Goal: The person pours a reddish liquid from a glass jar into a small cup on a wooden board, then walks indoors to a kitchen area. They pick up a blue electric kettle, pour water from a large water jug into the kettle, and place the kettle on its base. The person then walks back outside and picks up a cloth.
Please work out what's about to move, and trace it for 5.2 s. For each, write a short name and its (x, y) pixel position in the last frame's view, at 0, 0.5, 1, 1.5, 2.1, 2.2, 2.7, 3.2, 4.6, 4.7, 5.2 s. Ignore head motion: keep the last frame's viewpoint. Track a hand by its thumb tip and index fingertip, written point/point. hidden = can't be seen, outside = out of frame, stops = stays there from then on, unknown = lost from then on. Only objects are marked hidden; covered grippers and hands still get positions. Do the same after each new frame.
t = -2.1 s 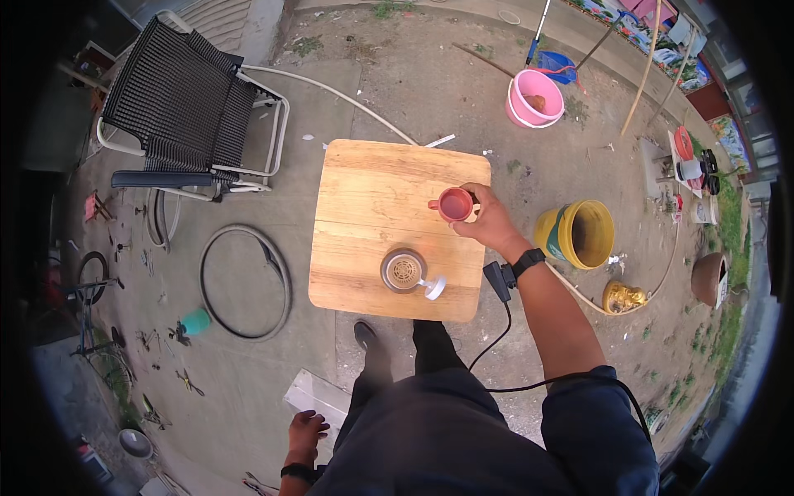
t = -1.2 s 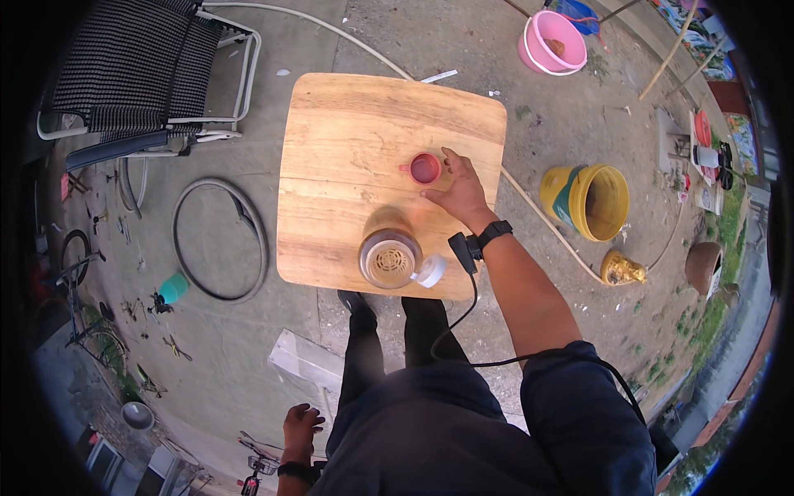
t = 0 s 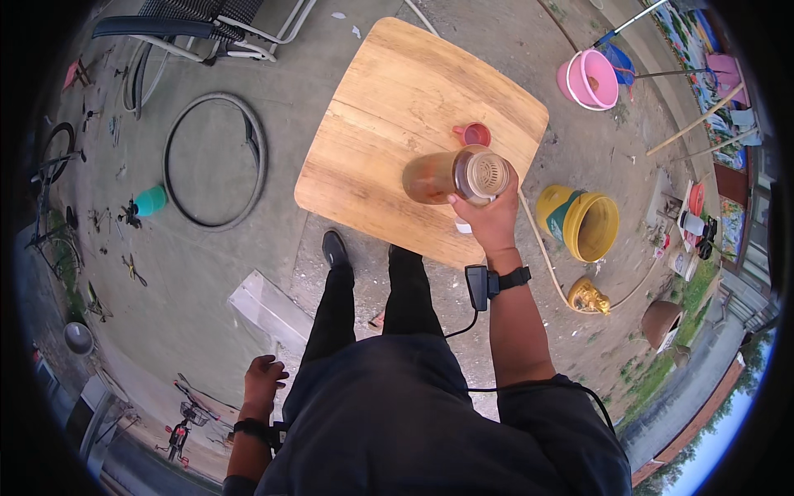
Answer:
clear jar of reddish tea: (454, 176) (466, 204) (454, 212) (457, 203) (458, 202) (457, 203) (456, 203) (456, 203) (464, 204) (468, 208) (455, 198)
left hand: (279, 365)/(274, 358) (280, 365)/(275, 357) (285, 361)/(279, 353) (291, 356)/(283, 348) (289, 352)/(282, 345) (289, 352)/(281, 345) (289, 353)/(280, 345) (289, 354)/(281, 345) (313, 368)/(307, 361) (308, 368)/(303, 361) (239, 369)/(240, 362)
right hand: (450, 197)/(498, 159) (485, 202)/(496, 164) (477, 198)/(472, 166) (475, 184)/(466, 162) (474, 184)/(464, 162) (473, 183)/(463, 162) (472, 185)/(462, 163) (471, 186)/(462, 162) (472, 237)/(497, 173) (479, 243)/(504, 177) (505, 136)/(555, 58)

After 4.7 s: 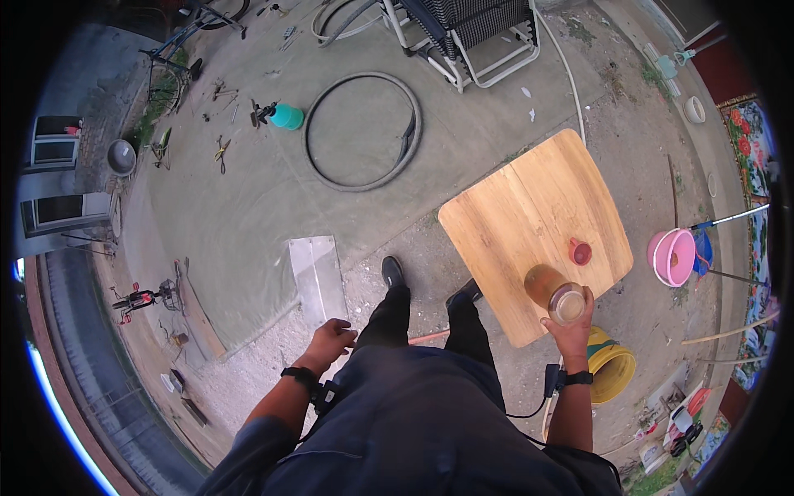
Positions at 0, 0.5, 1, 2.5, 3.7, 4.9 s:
left hand: (354, 334)/(349, 327) (288, 294)/(290, 290) (250, 297)/(255, 297) (150, 172)/(154, 175) outside outside
right hand: (544, 323)/(587, 287) (618, 258)/(665, 230) (382, 159)/(392, 125) (224, 73)/(238, 73) outside outside

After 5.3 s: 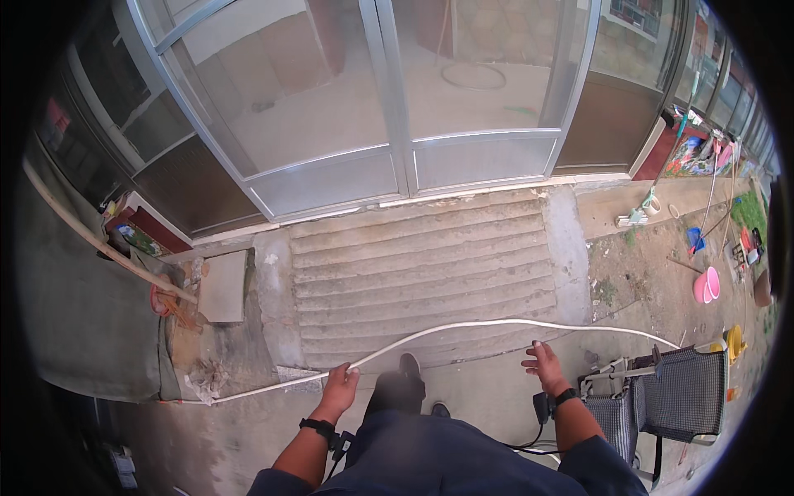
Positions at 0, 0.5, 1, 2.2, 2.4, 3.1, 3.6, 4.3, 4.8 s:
metal-framed screen door: (285, 99) (285, 99) (244, 93) (166, 236) (164, 237) (176, 177) (171, 171) hidden hidden
left hand: (356, 371)/(347, 364) (377, 100)/(368, 100) (374, 96)/(362, 94) (280, 241)/(289, 250) (266, 220)/(275, 228) (248, 123)/(250, 133) (240, 112)/(242, 120) (225, 112)/(228, 120) (203, 116)/(205, 122)
right hand: (536, 344)/(532, 345) (541, 253)/(541, 267) (531, 198)/(533, 212) (321, 114)/(328, 124) (332, 94)/(339, 105) (352, 71)/(360, 82) (353, 66)/(361, 76) (319, 60)/(328, 67) (277, 63)/(285, 68)

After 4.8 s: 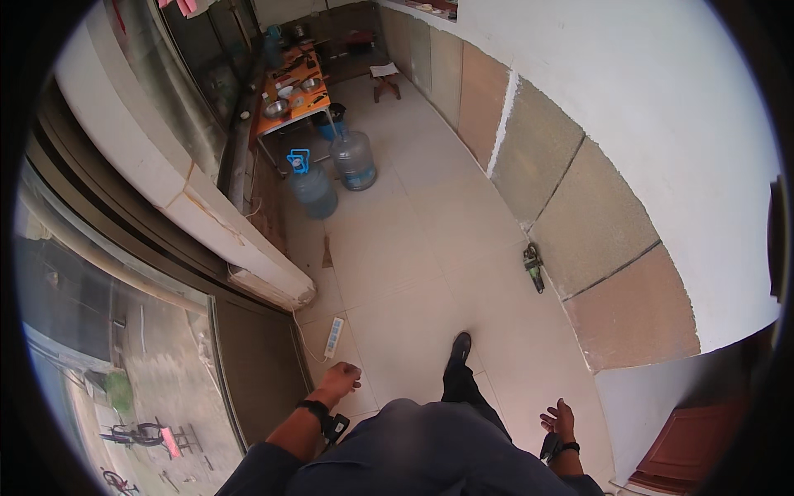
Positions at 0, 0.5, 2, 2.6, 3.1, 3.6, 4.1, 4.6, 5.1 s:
left hand: (358, 373)/(357, 374) (377, 280)/(375, 288) (356, 81)/(356, 88) (342, 64)/(342, 70) (323, 57)/(323, 62) (318, 50)/(318, 54) (312, 47)/(312, 50) (310, 49)/(311, 51) (321, 50)/(323, 53)
right hand: (562, 399)/(558, 401) (554, 222)/(553, 229) (444, 64)/(447, 71) (404, 44)/(408, 50) (383, 38)/(387, 43) (370, 32)/(373, 37) (346, 25)/(348, 29) (303, 22)/(303, 24) (279, 29)/(280, 29)

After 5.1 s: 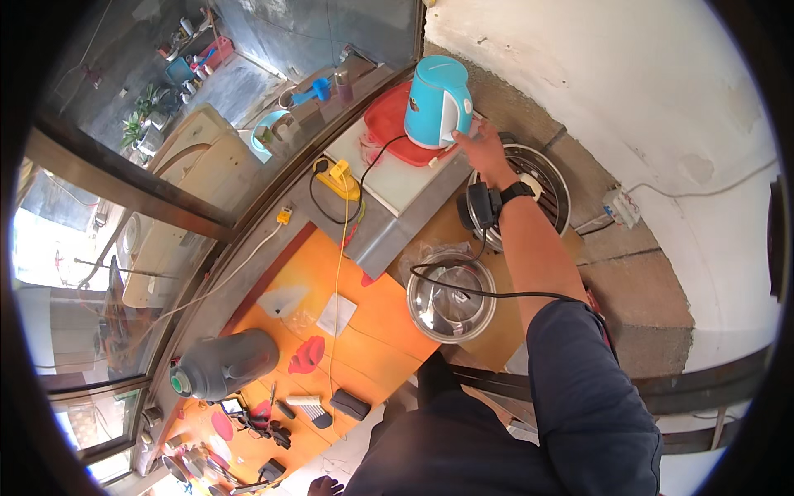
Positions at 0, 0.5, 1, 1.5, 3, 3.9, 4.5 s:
blue electric kettle: (438, 104) (439, 103) (434, 85) (351, 297) outside outside outside
left hand: (325, 476)/(329, 473) (339, 487)/(341, 482) (354, 479)/(358, 479) (365, 487)/(370, 484) outside outside outside
right hand: (455, 133)/(474, 120) (451, 118)/(453, 111) (459, 110)/(459, 98) (426, 328)/(416, 315) outside outside outside

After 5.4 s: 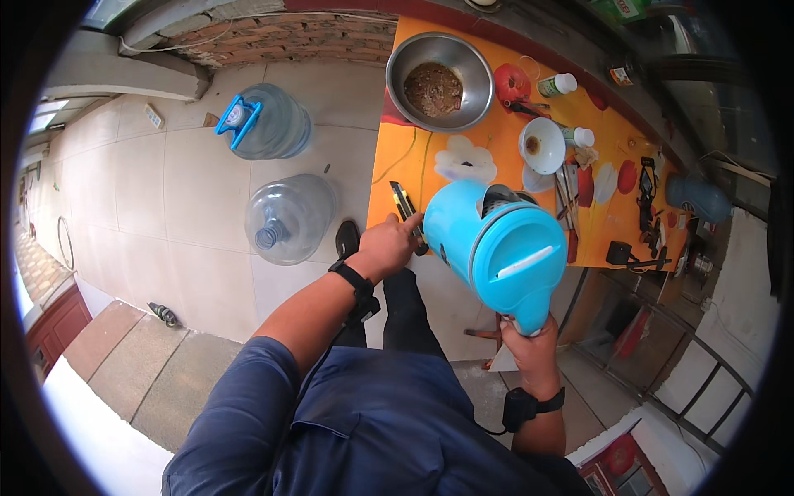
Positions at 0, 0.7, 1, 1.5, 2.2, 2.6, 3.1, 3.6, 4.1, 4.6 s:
blue electric kettle: (494, 248) (472, 252) (443, 241) (417, 231) (414, 227) (415, 226) (421, 220) (434, 222) (422, 211) (421, 209)
yellow and black utility knife: (408, 215) (368, 196) (325, 132) outside outside outside stops
left hand: (417, 242)/(418, 220) (373, 228)/(375, 219) (314, 161)/(311, 144) outside outside (252, 99)/(252, 73) (296, 265)/(288, 241) (298, 311)/(285, 292) (256, 312)/(247, 294) (229, 314)/(221, 298)
right hand: (504, 323)/(507, 309) (493, 326)/(495, 309) (464, 312)/(470, 296) (431, 303)/(446, 284) (425, 295)/(442, 269) (438, 289)/(449, 260) (460, 272)/(469, 244) (479, 287)/(506, 244) (443, 218)/(491, 200) (460, 212)/(504, 198)

